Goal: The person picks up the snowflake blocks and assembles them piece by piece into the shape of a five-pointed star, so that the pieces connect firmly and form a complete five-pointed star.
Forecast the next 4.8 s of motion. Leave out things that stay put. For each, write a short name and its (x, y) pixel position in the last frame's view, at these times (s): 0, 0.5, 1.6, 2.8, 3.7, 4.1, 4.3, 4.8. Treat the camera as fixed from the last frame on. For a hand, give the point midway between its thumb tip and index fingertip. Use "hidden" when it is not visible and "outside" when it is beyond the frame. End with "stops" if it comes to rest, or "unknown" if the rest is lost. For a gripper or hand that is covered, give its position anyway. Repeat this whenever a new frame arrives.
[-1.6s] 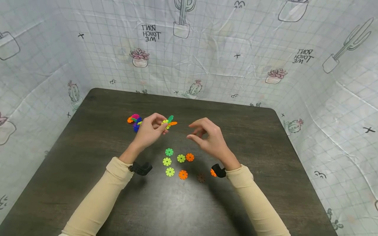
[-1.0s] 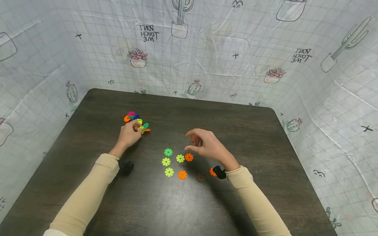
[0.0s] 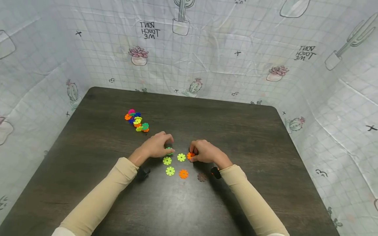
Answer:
green snowflake block: (169, 151) (169, 151) (177, 124) (183, 122) (176, 121) stops
orange snowflake block: (191, 156) (190, 156) (194, 124) (191, 122) (183, 120) (180, 116) stops
yellow-green snowflake block: (181, 157) (181, 157) (181, 157) (181, 157) (181, 157) (181, 157) (181, 159) (182, 144)
left hand: (180, 147) (178, 152) (185, 125) (192, 121) (185, 121) (183, 119) stops
right hand: (197, 156) (197, 157) (203, 126) (199, 122) (191, 131) (187, 158) (187, 160) (188, 146)

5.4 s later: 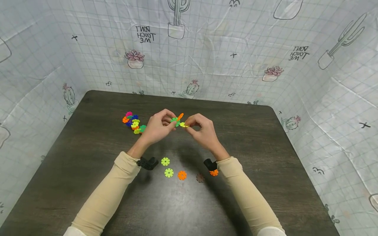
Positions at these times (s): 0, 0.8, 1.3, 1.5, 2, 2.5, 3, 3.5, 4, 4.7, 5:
green snowflake block: (175, 122) (177, 125) (178, 127) (178, 128) (178, 134) (180, 130) (175, 125) (169, 124) (168, 124) (171, 125) (171, 127)
orange snowflake block: (180, 117) (182, 120) (184, 123) (183, 123) (183, 129) (186, 127) (180, 120) (176, 120) (175, 121) (177, 124) (178, 125)
yellow-green snowflake block: (183, 125) (185, 126) (186, 129) (185, 130) (184, 135) (188, 133) (181, 126) (176, 125) (175, 126) (176, 130) (177, 132)
orange snowflake block: (182, 176) (182, 176) (182, 176) (182, 176) (182, 176) (182, 176) (182, 176) (181, 175) (183, 169) (189, 124) (188, 124)
left hand: (183, 121) (184, 124) (186, 126) (186, 128) (186, 133) (192, 130) (185, 123) (180, 121) (180, 121) (183, 123) (184, 124)
right hand: (192, 126) (193, 127) (194, 130) (193, 129) (192, 135) (193, 134) (189, 143) (186, 176) (188, 168) (197, 123) (195, 124)

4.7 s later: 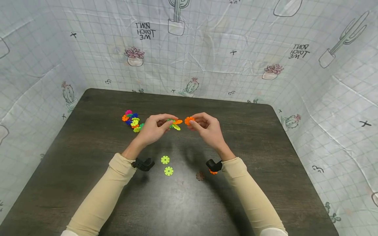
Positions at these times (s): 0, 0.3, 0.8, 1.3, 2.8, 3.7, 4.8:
green snowflake block: (171, 123) (171, 125) (172, 127) (174, 127) (175, 126) (173, 122) (166, 134)
orange snowflake block: (177, 122) (178, 123) (179, 126) (181, 126) (182, 126) hidden (172, 128)
orange snowflake block: (189, 121) (188, 121) (186, 125) (187, 125) (188, 124) (186, 123) (178, 125)
right hand: (197, 121) (195, 122) (193, 124) (194, 125) (193, 125) (194, 123) (185, 124)

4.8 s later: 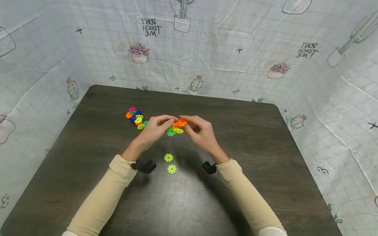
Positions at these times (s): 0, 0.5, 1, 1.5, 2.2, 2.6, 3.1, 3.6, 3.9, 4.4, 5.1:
yellow, green and orange snowflake block cluster: (142, 126) (144, 125) (146, 124) (147, 123) (152, 128) (168, 129) (188, 127) (193, 128) (192, 128) (191, 129) (189, 128)
green snowflake block: (171, 132) (157, 134) (143, 137) (131, 138) (135, 139) (144, 139) (156, 130) (165, 129) stops
orange snowflake block: (176, 126) (161, 128) (147, 131) (135, 130) (140, 133) (148, 132) (160, 132) (172, 131) stops
yellow-green snowflake block: (178, 131) (164, 133) (150, 135) (138, 135) (142, 137) (149, 139) (162, 138) hidden hidden hidden hidden
orange snowflake block: (182, 123) (166, 124) (150, 125) (139, 124) (143, 126) (156, 130) (170, 130) (178, 132) stops
left hand: (183, 120) (170, 122) (156, 124) (144, 124) (149, 125) (162, 127) (178, 130) (184, 132) stops
right hand: (190, 122) (176, 122) (163, 107) (152, 121) (157, 129) (172, 128) (191, 125) (195, 125) (195, 126) (193, 127) (190, 125)

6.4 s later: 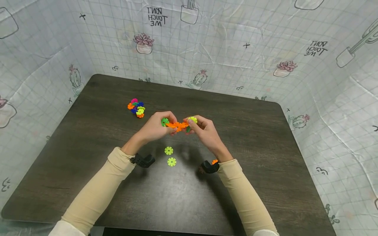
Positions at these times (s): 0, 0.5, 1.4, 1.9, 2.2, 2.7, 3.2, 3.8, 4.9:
yellow, green and orange snowflake block cluster: (190, 123) (191, 121) (191, 123) (191, 122) (191, 123) (181, 112) (180, 105) (181, 105) (177, 97)
green snowflake block: (165, 122) (166, 121) (168, 123) (166, 124) (165, 123) (156, 117) (155, 113) (156, 114) hidden
yellow-green snowflake block: hidden hidden hidden (171, 134) (169, 133) (162, 125) (163, 121) (164, 121) (169, 120)
orange snowflake block: (178, 127) (179, 126) (181, 128) (181, 129) (179, 128) (171, 119) (171, 114) (173, 114) (174, 109)
yellow-green snowflake block: (172, 162) (172, 162) (172, 162) (172, 162) (172, 162) (172, 162) (172, 161) (173, 162) (180, 121)
left hand: (184, 128) (184, 127) (187, 128) (186, 129) (184, 127) (178, 116) (176, 110) stops
right hand: (192, 121) (193, 119) (192, 122) (193, 120) (192, 119) (189, 125) (178, 162) (178, 163) (188, 120)

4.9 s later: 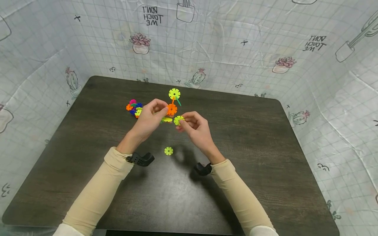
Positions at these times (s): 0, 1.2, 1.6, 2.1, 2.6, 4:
yellow, green and orange snowflake block cluster: (175, 97) (176, 98) (176, 98) (175, 102) (170, 101) (130, 88)
yellow-green snowflake block: (167, 120) (167, 121) (167, 121) (164, 123) (166, 125) (135, 114)
orange snowflake block: (172, 109) (172, 111) (173, 111) (171, 114) (170, 114) (136, 102)
yellow-green snowflake block: (178, 121) (175, 120) (175, 121) (171, 124) (173, 123) (141, 110)
left hand: (176, 108) (174, 108) (176, 108) (175, 111) (176, 114) (144, 102)
right hand: (186, 120) (183, 120) (182, 121) (179, 124) (180, 123) (162, 104)

